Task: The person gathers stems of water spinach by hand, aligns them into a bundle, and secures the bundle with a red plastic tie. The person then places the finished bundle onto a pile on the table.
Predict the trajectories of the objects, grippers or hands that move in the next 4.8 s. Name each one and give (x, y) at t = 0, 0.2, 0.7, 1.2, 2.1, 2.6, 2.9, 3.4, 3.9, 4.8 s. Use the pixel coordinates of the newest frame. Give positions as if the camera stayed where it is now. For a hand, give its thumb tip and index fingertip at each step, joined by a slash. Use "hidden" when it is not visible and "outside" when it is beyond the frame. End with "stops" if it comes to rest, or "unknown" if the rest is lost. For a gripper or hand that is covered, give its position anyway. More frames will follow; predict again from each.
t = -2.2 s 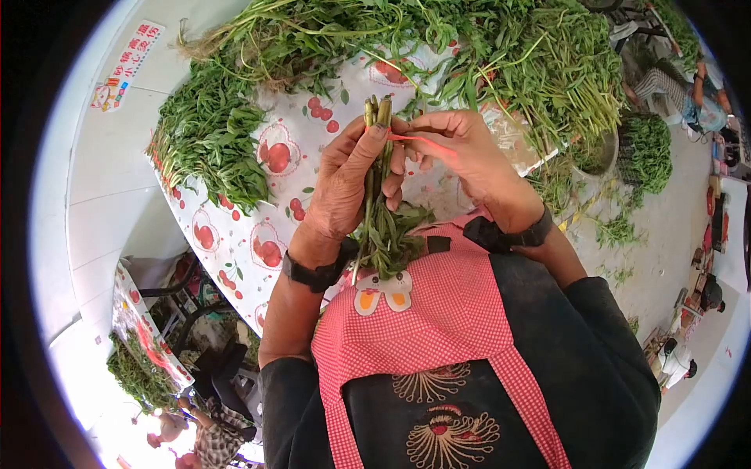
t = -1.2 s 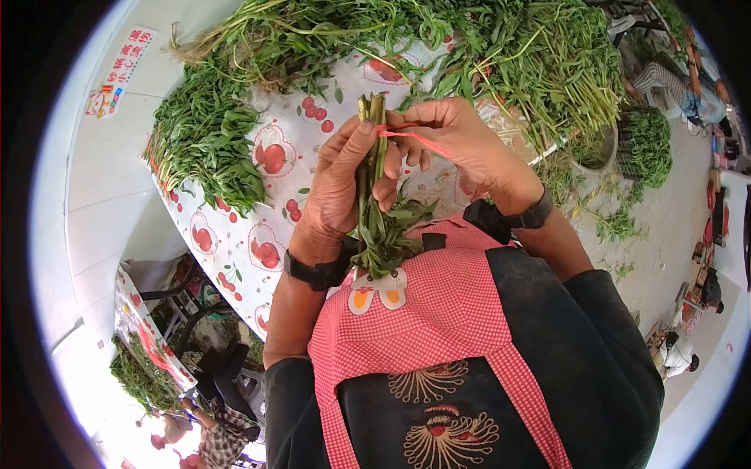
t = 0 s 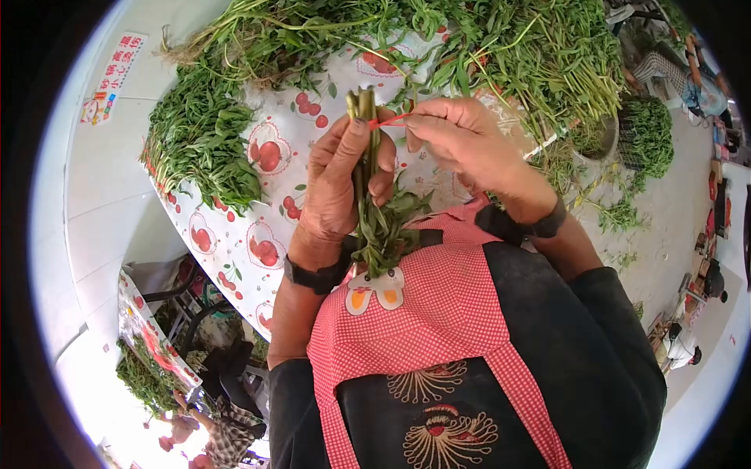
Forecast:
bundle of water spinach: (370, 188) (366, 189) (370, 190) (377, 191) (356, 179) (360, 129) (359, 123) (366, 150) (366, 150) (359, 153)
red plastic tie: (387, 121) (381, 123) (387, 125) (384, 117) (379, 109) (390, 100) (389, 110) (403, 161) (400, 161) (407, 206)
left hand: (352, 119)/(386, 116) (346, 116)/(373, 115) (360, 119)/(383, 121) (380, 123)/(399, 127) (342, 115)/(364, 110) (396, 143)/(392, 110) (391, 159)/(401, 125) (403, 199)/(409, 176) (399, 197)/(404, 178) (417, 178)/(421, 163)
right hand: (410, 135)/(398, 141) (409, 134)/(397, 141) (406, 129)/(399, 116) (420, 95)/(408, 112) (452, 74)/(432, 83) (422, 113)/(401, 106) (424, 125)/(412, 122) (419, 171)/(414, 169) (413, 171)/(408, 168) (415, 200)/(393, 193)

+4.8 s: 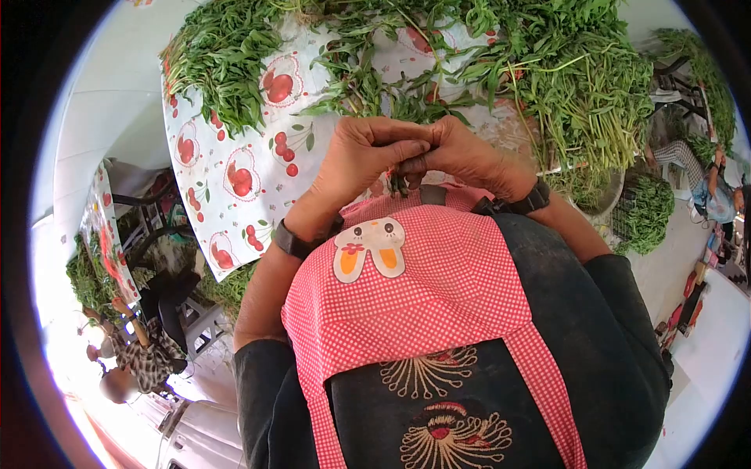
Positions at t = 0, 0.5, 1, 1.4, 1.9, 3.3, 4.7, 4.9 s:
bundle of water spinach: (370, 103) (375, 93) (383, 96) (388, 98) (385, 97) (370, 95) (390, 107) (390, 110)
red plastic tie: (397, 171) (395, 155) (425, 129) (428, 133) (426, 140) (431, 139) (428, 159) (432, 163)
left hand: (416, 146)/(425, 134) (428, 132)/(438, 124) (405, 148)/(403, 126) (405, 157)/(408, 147) (409, 169)/(415, 155) (405, 136)/(411, 134) (419, 143)/(422, 149) (421, 146)/(420, 154)
right hand: (406, 168)/(388, 155) (408, 160)/(393, 148) (414, 147)/(409, 146) (420, 150)/(415, 151) (425, 151)/(419, 148) (427, 137)/(415, 128) (447, 123)/(440, 141) (445, 126)/(442, 145)

